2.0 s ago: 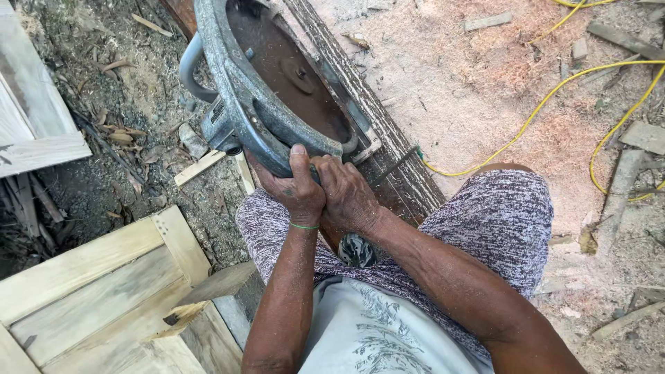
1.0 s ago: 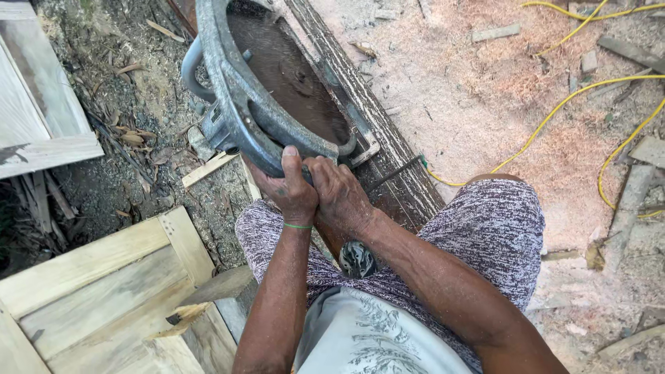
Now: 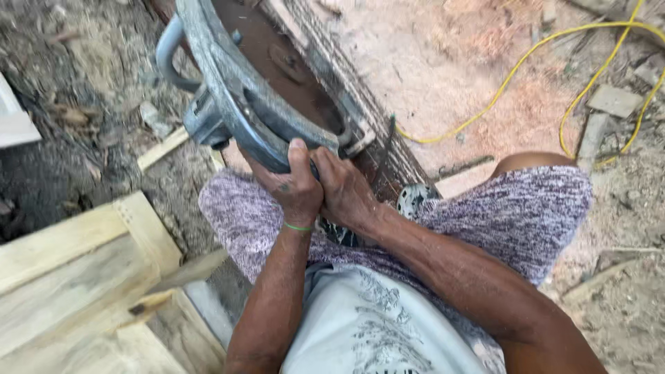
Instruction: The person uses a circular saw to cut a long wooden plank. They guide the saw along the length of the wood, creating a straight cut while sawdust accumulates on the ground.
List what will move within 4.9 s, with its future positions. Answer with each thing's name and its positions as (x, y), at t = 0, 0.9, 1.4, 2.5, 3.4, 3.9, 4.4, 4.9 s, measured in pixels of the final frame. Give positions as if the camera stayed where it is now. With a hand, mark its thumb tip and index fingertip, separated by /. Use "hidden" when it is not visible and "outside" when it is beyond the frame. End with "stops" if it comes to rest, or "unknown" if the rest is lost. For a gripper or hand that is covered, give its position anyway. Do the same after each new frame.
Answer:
left hand: (291, 143)/(242, 122) (290, 142)/(230, 118) (288, 139)/(229, 115) (291, 125)/(222, 88) (296, 146)/(228, 123) (294, 143)/(231, 112) (293, 138)/(225, 108) (293, 137)/(225, 110)
right hand: (309, 186)/(309, 152) (306, 191)/(306, 153) (310, 189)/(308, 152) (297, 155)/(299, 133) (291, 183)/(299, 157) (285, 184)/(294, 151) stops

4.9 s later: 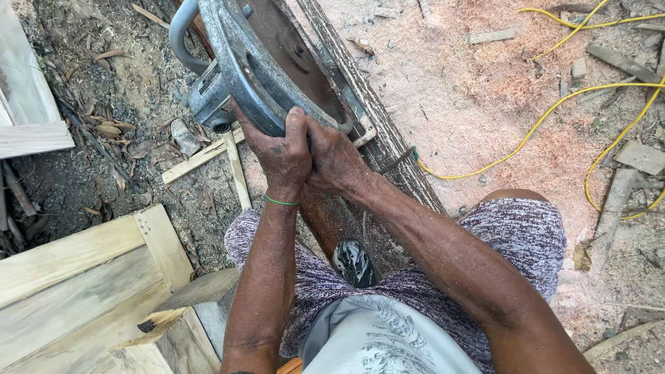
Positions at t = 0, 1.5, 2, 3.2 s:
left hand: (295, 118)/(237, 92) (310, 123)/(239, 92) (303, 125)/(241, 95) (296, 116)/(239, 90)
right hand: (290, 168)/(298, 130) (294, 153)/(302, 132) (292, 162)/(303, 138) (292, 165)/(297, 130)

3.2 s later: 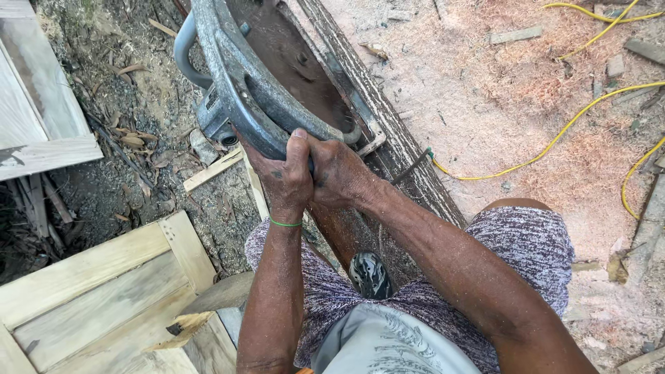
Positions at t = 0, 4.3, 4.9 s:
large grey-blue circular saw: (264, 73) (238, 123) (210, 96)
left hand: (298, 136)/(242, 111) (277, 100)/(236, 91) (283, 109)/(199, 92)
right hand: (295, 181)/(299, 147) (260, 146)/(268, 118) (273, 144)/(274, 114)

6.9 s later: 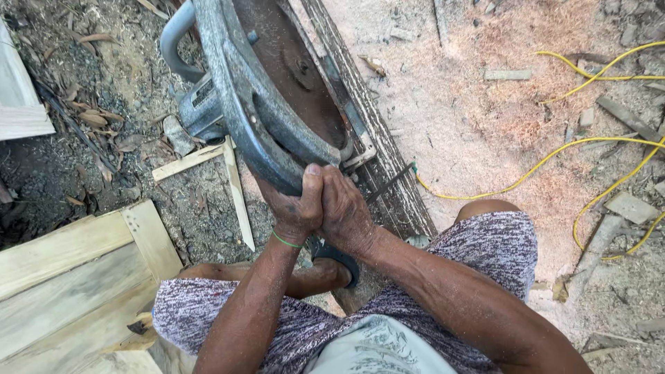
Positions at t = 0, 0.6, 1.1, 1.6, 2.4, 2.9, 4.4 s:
large grey-blue circular saw: (262, 85) (262, 89) (264, 100) (261, 99) (255, 102) (257, 101) (257, 95)
left hand: (312, 176)/(261, 139) (309, 168)/(248, 141) (315, 170)/(244, 137) (312, 173)/(247, 134) (309, 172)/(244, 131) (308, 167)/(249, 132) (314, 175)/(261, 136)

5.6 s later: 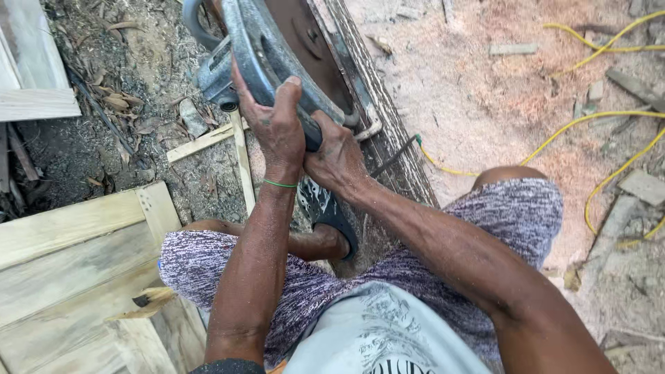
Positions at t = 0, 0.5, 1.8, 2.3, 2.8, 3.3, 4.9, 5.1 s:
large grey-blue circular saw: (275, 52) (276, 50) (256, 18) (258, 31) (259, 34) (258, 31) (262, 30) (264, 25)
left hand: (290, 90)/(241, 53) (191, 5)/(178, 7) outside outside outside outside outside outside
right hand: (301, 152)/(309, 135) (303, 145)/(319, 134) (279, 120)/(284, 101) (278, 137)/(285, 109) (278, 138)/(282, 111) (279, 134)/(284, 104) (286, 129)/(288, 88) (286, 128)/(288, 92)

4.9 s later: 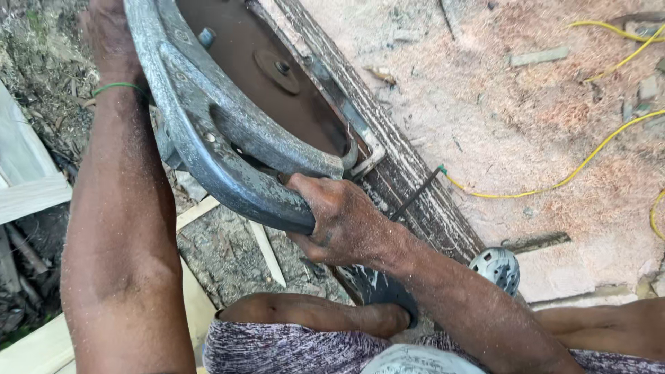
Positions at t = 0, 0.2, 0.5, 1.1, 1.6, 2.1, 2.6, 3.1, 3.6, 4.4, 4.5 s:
large grey-blue circular saw: (239, 99) (241, 97) (240, 95) (242, 94) (237, 74) (236, 84) (231, 72) (237, 90) (239, 86) (231, 85) (232, 87)
left hand: outside outside outside/(148, 4) (177, 26)/(163, 11) (204, 34)/(190, 6) (182, 34)/(176, 2) (178, 32)/(172, 15) (181, 34)/(175, 17) (186, 38)/(175, 17) (177, 40)/(167, 17) (178, 36)/(168, 16)
right hand: (296, 233)/(289, 189) (296, 232)/(291, 193) (294, 233)/(290, 198) (294, 224)/(303, 197) (301, 197)/(308, 187) (278, 216)/(285, 197) (296, 217)/(297, 200) (302, 219)/(299, 197) (297, 214)/(296, 193) (315, 216)/(320, 184) (309, 216)/(316, 184)

